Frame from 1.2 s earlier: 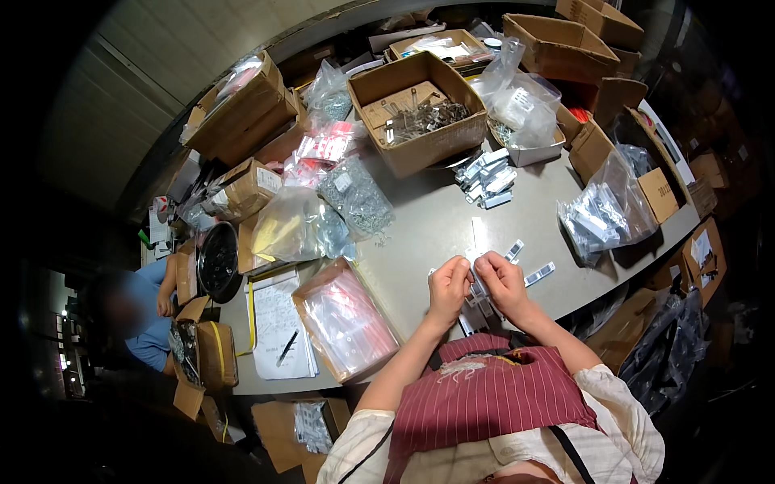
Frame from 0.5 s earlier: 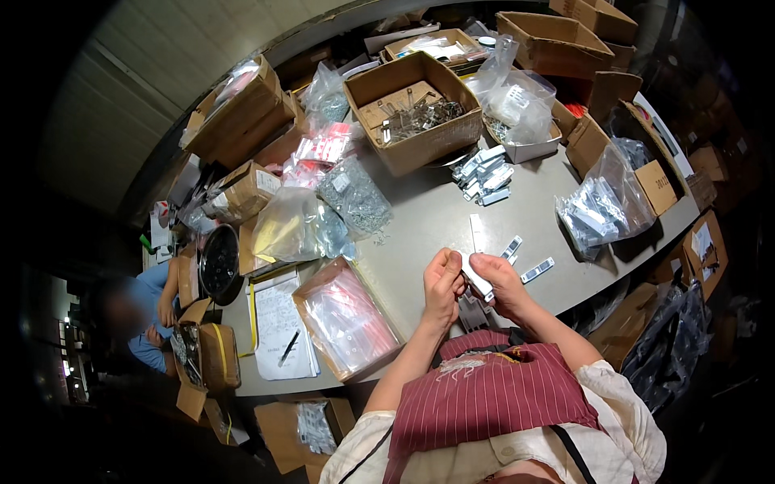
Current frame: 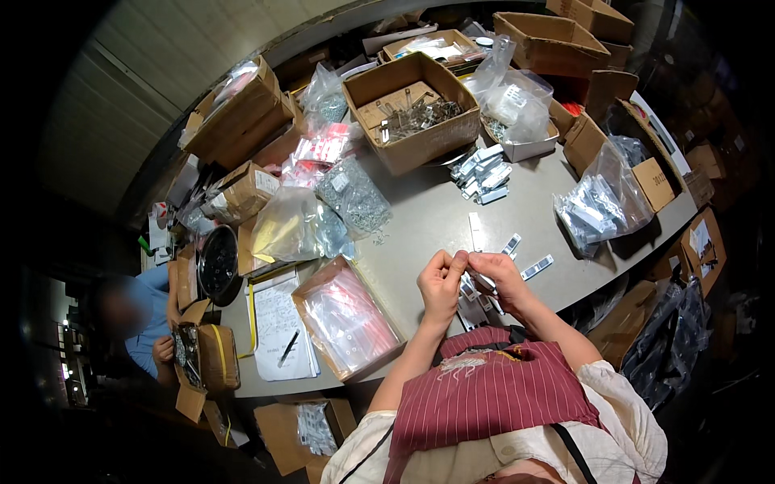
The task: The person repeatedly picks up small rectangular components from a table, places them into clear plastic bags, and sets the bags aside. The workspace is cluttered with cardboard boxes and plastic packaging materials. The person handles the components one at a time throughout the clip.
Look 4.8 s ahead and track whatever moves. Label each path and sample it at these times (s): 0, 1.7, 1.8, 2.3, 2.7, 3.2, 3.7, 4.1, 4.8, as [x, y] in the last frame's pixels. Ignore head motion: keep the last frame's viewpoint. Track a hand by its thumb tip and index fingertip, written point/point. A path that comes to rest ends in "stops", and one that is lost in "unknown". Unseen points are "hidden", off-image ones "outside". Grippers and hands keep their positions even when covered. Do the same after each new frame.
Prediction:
white rectangular latch component: hidden hidden hidden [474, 236] [484, 268] [476, 256] [468, 261] [462, 251] [467, 237]
left hand: [463, 256]/[454, 274] [285, 221]/[290, 218] [278, 214]/[282, 209] [415, 240]/[415, 235] [466, 255]/[459, 263] [487, 274]/[482, 285] [479, 276]/[475, 286] [470, 261]/[465, 275] [258, 218]/[270, 224]
right hand: [474, 256]/[468, 270] [510, 235]/[515, 230] [504, 220]/[507, 213] [479, 238]/[478, 240] [479, 253]/[476, 262] [476, 249]/[471, 255] [465, 244]/[458, 258] [459, 237]/[454, 253] [497, 162]/[490, 144]

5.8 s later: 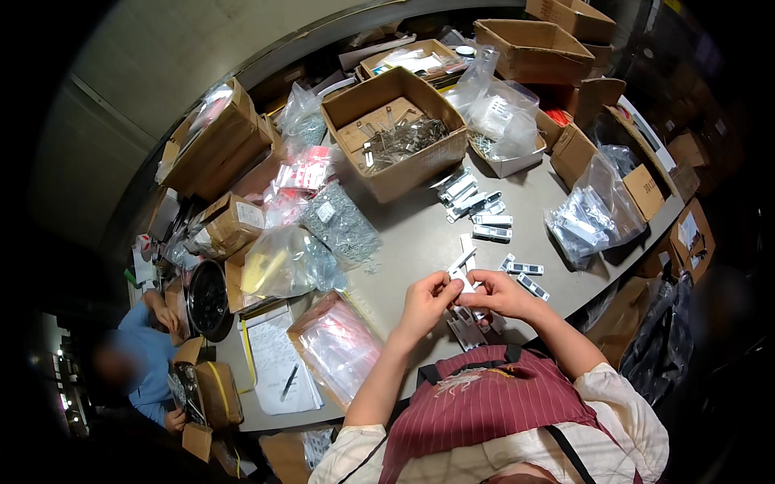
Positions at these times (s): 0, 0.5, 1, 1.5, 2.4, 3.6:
white rectangular latch component: [463, 282] [481, 292] [484, 293] [477, 294] hidden hidden
white rectangular latch component: [492, 234] [492, 234] [492, 234] [492, 234] [483, 300] [483, 303]
left hand: [458, 282]/[456, 292] [456, 298]/[466, 303] [497, 310]/[480, 317] [473, 327]/[479, 329] [470, 290]/[473, 307] [464, 286]/[473, 304]
right hand: [463, 299]/[466, 297] [486, 286]/[482, 293] [483, 282]/[481, 289] [481, 282]/[487, 281] [480, 301]/[478, 295] [479, 296]/[478, 291]

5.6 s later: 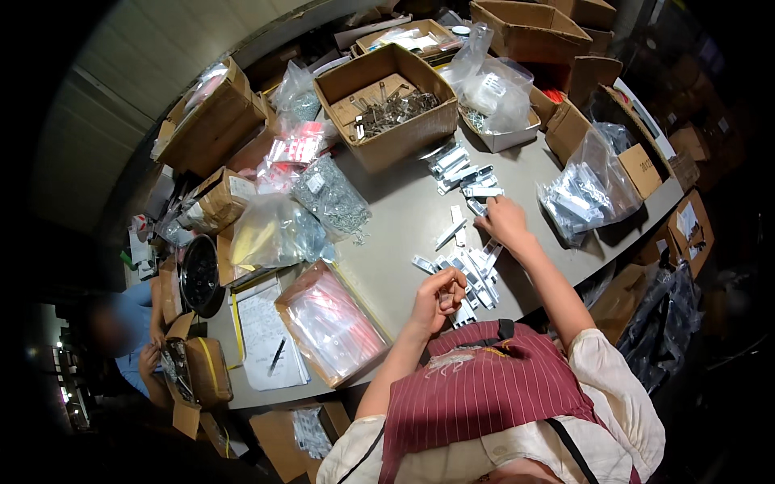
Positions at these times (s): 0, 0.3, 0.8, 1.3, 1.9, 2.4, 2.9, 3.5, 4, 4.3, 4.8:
white rectangular latch component: [478, 209] [463, 233] [470, 290] [485, 270] [477, 269] [490, 256] hidden hidden hidden hidden hidden
stacked white latch components: hidden hidden hidden hidden hidden hidden [477, 192] [468, 253] [475, 272] [477, 279] [486, 252]
left hand: [450, 276]/[458, 286] [439, 253]/[446, 268] [458, 268]/[458, 283] [460, 284]/[462, 295] [470, 279]/[466, 295] [254, 226]/[252, 229] [248, 195]/[250, 196] [437, 228]/[441, 237] [463, 265]/[447, 260] [460, 277]/[450, 278] [431, 275]/[435, 294]
right hand: [478, 215]/[491, 208] [463, 244]/[471, 228] [463, 270]/[468, 272] [480, 245]/[471, 249] [469, 250]/[468, 252] [482, 247]/[488, 241] [483, 197]/[488, 189] [469, 238]/[451, 247] [467, 249]/[459, 274] [469, 262]/[464, 285] [488, 226]/[471, 247]

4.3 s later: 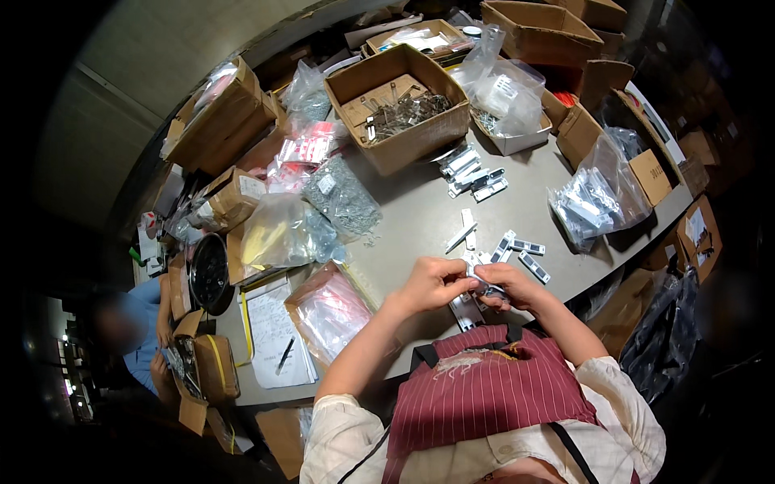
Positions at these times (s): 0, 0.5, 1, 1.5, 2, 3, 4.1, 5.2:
stacked white latch components: [487, 283] [496, 256] [478, 275] [485, 259] [488, 265] [486, 281] [490, 272] [472, 298]
left hand: [470, 281]/[460, 281] [442, 278]/[445, 298] [451, 261]/[454, 282] [470, 269]/[479, 277] [485, 275]/[483, 289] [479, 277]/[475, 286] [479, 269]/[479, 286] [472, 284]/[474, 299]
right hand: [479, 266]/[474, 289] [499, 230]/[482, 251] [480, 250]/[466, 267] [493, 237]/[471, 248] [492, 244]/[477, 249] [482, 259]/[481, 266] [488, 249]/[484, 259] [474, 276]/[474, 272]

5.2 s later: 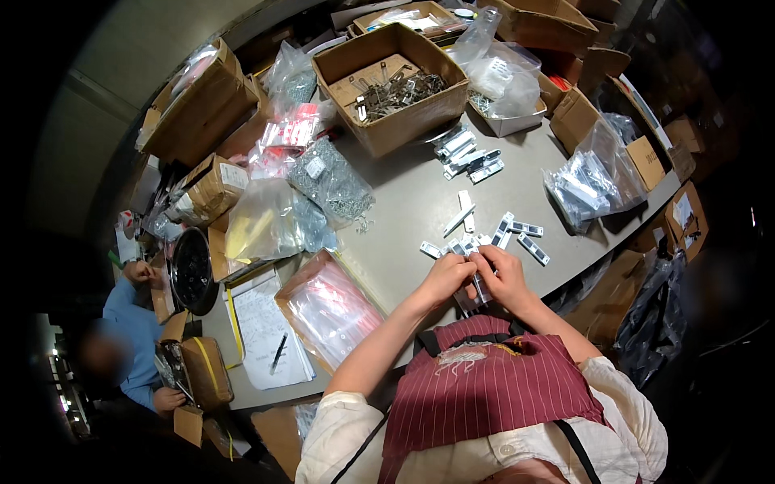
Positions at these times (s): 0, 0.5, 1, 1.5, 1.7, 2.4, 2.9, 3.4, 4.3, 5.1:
clear plastic bag of small metal parts: [276, 221] [276, 221] [276, 221] [280, 224] [281, 225] [272, 228] [304, 239] [305, 241] [281, 228] [280, 226]
stacked white latch components: [478, 283] [492, 255] [505, 237] [509, 236] [496, 237] [478, 252] [478, 252] [478, 252] hidden hidden
left hand: [474, 269]/[476, 283] [459, 272]/[462, 285] [448, 276]/[436, 302] [277, 228]/[275, 235] [262, 220]/[264, 215] [231, 190]/[242, 202] [297, 192]/[293, 188] [296, 193]/[289, 190] [265, 242]/[261, 239] [454, 213]/[450, 202]
right hand: [477, 260]/[475, 256] [501, 227]/[480, 244] [514, 215]/[495, 227] [513, 213]/[501, 228] [494, 219]/[494, 234] [479, 244]/[488, 245] [479, 246]/[489, 246] [478, 247]/[490, 246] [490, 173]/[493, 164] [485, 181]/[491, 173]

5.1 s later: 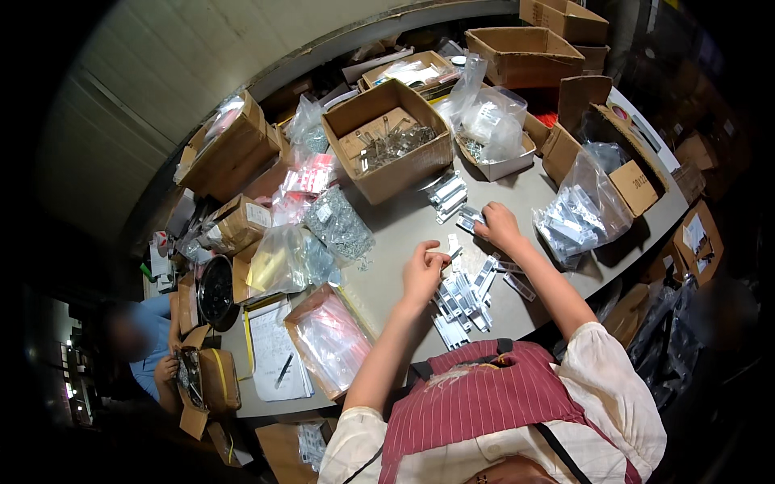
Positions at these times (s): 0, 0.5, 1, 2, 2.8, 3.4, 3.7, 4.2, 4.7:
white rectangular latch component: [473, 215] [478, 280] [478, 279] [485, 276] hidden hidden hidden hidden hidden
white rectangular latch component: [467, 226] [467, 226] [467, 226] [467, 226] [469, 226] [479, 303] [484, 284] [468, 286] [471, 264]
left hand: [441, 255]/[439, 244] [465, 268]/[456, 265] [437, 265]/[442, 266] [467, 287]/[476, 305] [458, 309]/[469, 324] [463, 284]/[453, 296] [451, 290]/[450, 302] [475, 299]/[478, 320] [412, 306]/[417, 328]
right hand: [478, 224]/[484, 216] [485, 273]/[478, 271] [481, 278]/[474, 278] [484, 274]/[479, 269] [474, 234]/[482, 224] [473, 298]/[465, 302] [477, 261]/[473, 276] [465, 276]/[463, 285] [466, 256]/[471, 261]

